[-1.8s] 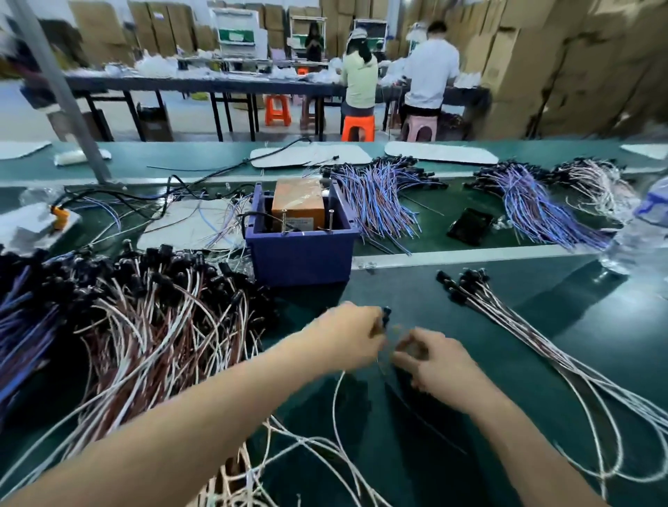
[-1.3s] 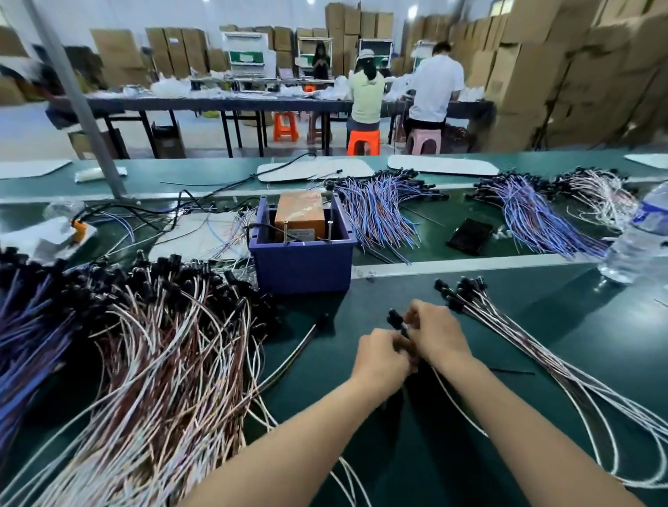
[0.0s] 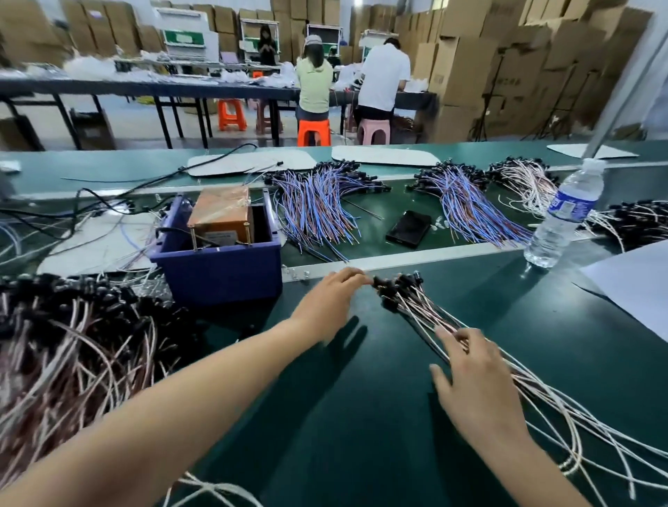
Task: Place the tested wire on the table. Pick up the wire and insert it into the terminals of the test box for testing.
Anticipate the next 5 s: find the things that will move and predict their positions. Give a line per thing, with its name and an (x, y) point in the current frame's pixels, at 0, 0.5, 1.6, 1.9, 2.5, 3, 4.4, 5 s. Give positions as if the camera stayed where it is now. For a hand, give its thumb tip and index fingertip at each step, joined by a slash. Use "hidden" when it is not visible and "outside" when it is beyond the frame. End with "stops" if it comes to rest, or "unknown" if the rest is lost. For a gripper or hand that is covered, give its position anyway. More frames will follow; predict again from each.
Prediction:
white and brown wire with black lamp socket: (207, 381) (210, 371) (248, 334) (224, 364) (217, 364) (243, 403) stops
left hand: (338, 297)/(372, 278) (205, 381)/(194, 361) (91, 244)/(119, 246) (131, 257)/(145, 259) (133, 269)/(146, 264) (201, 268)/(207, 278) stops
right hand: (427, 365)/(434, 331) (212, 350)/(199, 340) (302, 355)/(293, 333) (244, 367)/(239, 360) (225, 375)/(226, 375) (260, 257)/(256, 254) (258, 265)/(241, 258) (253, 267)/(239, 261)

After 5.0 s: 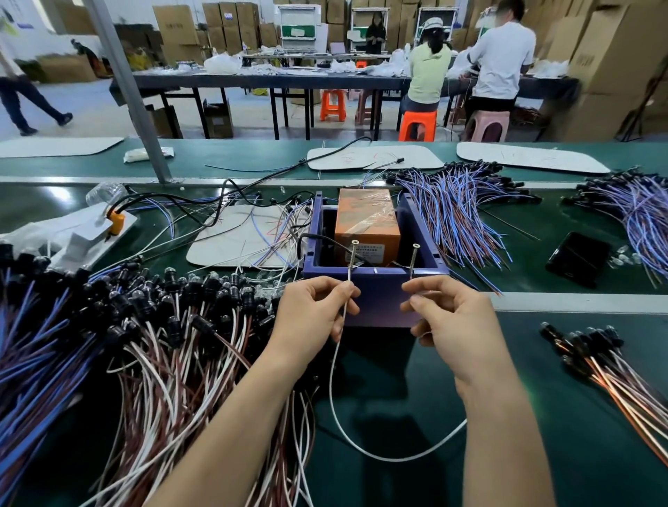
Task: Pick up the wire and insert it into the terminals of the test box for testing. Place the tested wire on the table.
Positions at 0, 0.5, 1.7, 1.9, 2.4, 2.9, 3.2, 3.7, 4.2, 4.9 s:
white and brown wire with black lamp socket: (384, 459) (386, 458) (386, 472) outside outside outside hidden hidden hidden hidden
white and brown wire with black lamp socket: hidden hidden hidden hidden hidden hidden hidden hidden (311, 386) (465, 391)
left hand: (347, 283)/(356, 297) (348, 282)/(357, 297) (369, 292)/(379, 315) (401, 315)/(422, 375) (369, 305)/(446, 423) (391, 324)/(438, 411) (426, 333)/(433, 359) (311, 362)/(313, 314) (319, 346)/(342, 309) (271, 401)/(270, 416)
right hand: (412, 298)/(401, 290) (420, 294)/(407, 285) (431, 293)/(423, 248) (461, 294)/(443, 276) (505, 410)/(510, 417) (604, 394)/(576, 369) (577, 389)/(570, 369) (321, 363)/(320, 359) (321, 330)/(315, 344) (597, 334)/(594, 341)

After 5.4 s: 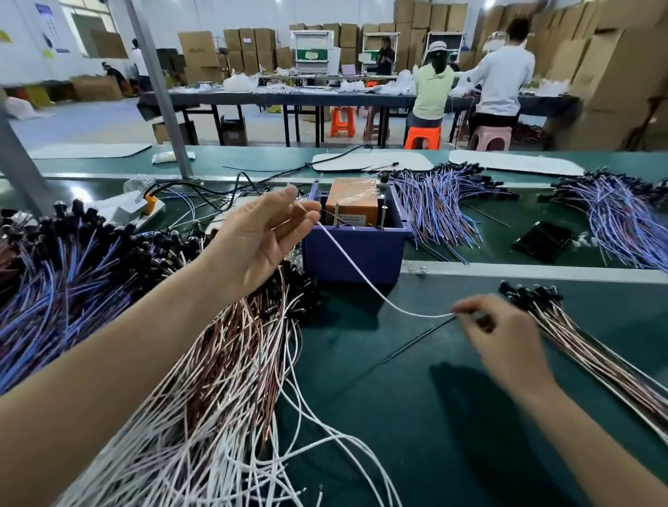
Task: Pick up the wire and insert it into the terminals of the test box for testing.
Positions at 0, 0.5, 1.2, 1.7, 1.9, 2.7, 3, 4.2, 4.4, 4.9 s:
white and brown wire with black lamp socket: (391, 304) (365, 325) (361, 351) (353, 346) (354, 347) (357, 354) (354, 354) (356, 362) stops
left hand: (293, 192)/(296, 204) (303, 227)/(300, 223) (331, 237)/(329, 238) (325, 238)/(329, 232) (323, 236)/(326, 233) (324, 238)/(326, 243) stops
right hand: (460, 318)/(450, 308) (398, 341)/(397, 345) (396, 232)/(381, 229) (393, 241)/(379, 239) (398, 243)/(384, 241) (381, 255)/(380, 246) (371, 252)/(361, 258) (378, 239)/(366, 249) stops

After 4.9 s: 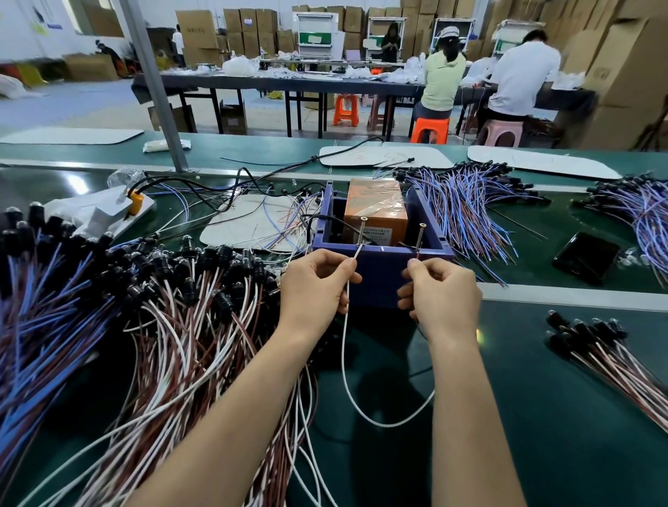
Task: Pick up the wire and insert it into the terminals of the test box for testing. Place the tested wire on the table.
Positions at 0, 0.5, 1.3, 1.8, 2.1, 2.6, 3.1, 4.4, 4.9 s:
white and brown wire with black lamp socket: (388, 425) (385, 454) (658, 403) hidden hidden hidden hidden hidden hidden
white and brown wire with black lamp socket: hidden hidden hidden hidden hidden (317, 349) (383, 361) (402, 289) (423, 283)
left hand: (350, 260)/(354, 269) (368, 235)/(415, 296) (438, 407)/(460, 397) (320, 311)/(325, 300) (325, 336)/(333, 320) (312, 309)/(328, 309) (383, 312)/(391, 332) (346, 263)/(364, 277) (288, 194)/(305, 180)
right hand: (414, 258)/(402, 274) (432, 284)/(431, 316) (581, 346)/(570, 340) (580, 355)/(587, 354) (410, 358)/(403, 354) (322, 347)/(329, 327) (458, 278)/(464, 276) (418, 297)/(422, 304) (426, 288)/(426, 292)

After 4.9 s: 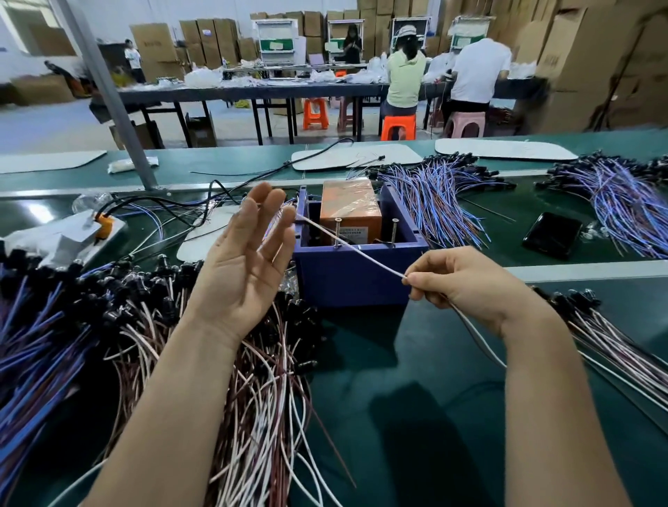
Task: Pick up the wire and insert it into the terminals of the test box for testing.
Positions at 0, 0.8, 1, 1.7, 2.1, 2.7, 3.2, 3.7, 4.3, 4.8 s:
white and brown wire with black lamp socket: (402, 276) (394, 267) (393, 263) (395, 292) (395, 298) (392, 351) (404, 331) (416, 341) (411, 328) (403, 329)
left hand: (259, 202)/(274, 188) (319, 239)/(349, 240) (331, 254)/(367, 266) (353, 271)/(370, 282) (351, 274)/(363, 284) (350, 282)/(348, 292) (322, 258)/(336, 264) (329, 252)/(328, 265) (326, 249)/(325, 264) (325, 249)/(323, 264)
right hand: (405, 281)/(405, 284) (411, 266)/(413, 265) (402, 256)/(403, 254) (359, 269)/(362, 272) (359, 275)/(369, 275) (385, 288)/(392, 289) (429, 259)/(394, 263) (434, 269)/(433, 261) (423, 262)/(409, 246) (406, 265)/(409, 259)

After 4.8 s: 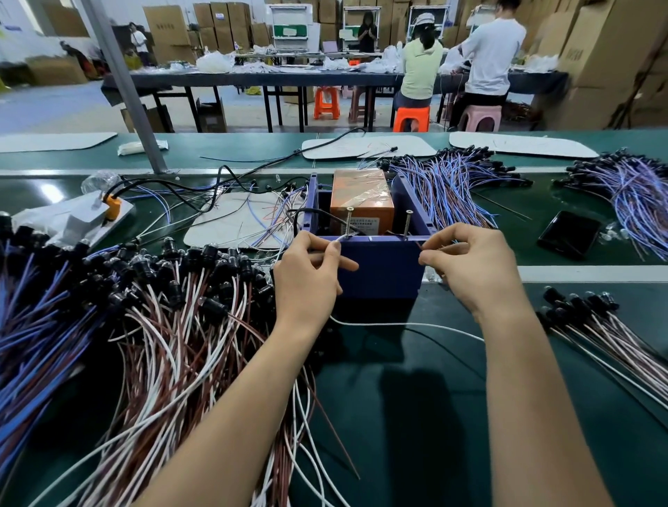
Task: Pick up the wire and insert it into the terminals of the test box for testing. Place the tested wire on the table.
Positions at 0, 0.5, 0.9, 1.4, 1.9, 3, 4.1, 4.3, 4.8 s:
white and brown wire with black lamp socket: (412, 324) (407, 323) (407, 323) (421, 325) (447, 416) hidden hidden hidden hidden
white and brown wire with black lamp socket: hidden hidden hidden hidden hidden hidden (365, 357) (372, 313) (423, 272)
left hand: (335, 238)/(332, 254) (334, 238)/(331, 254) (332, 239)/(329, 255) (348, 254)/(364, 272) (368, 293)/(401, 341) (320, 250)/(343, 243) (373, 285)/(389, 277) (393, 313)/(418, 297) (321, 217)/(350, 208)
right hand: (418, 259)/(422, 252) (412, 258)/(413, 253) (416, 255)/(415, 249) (418, 258)/(415, 260) (588, 326)/(603, 330) (492, 339)/(497, 332) (431, 270)/(435, 276) (472, 237)/(479, 243) (496, 287)/(501, 285)

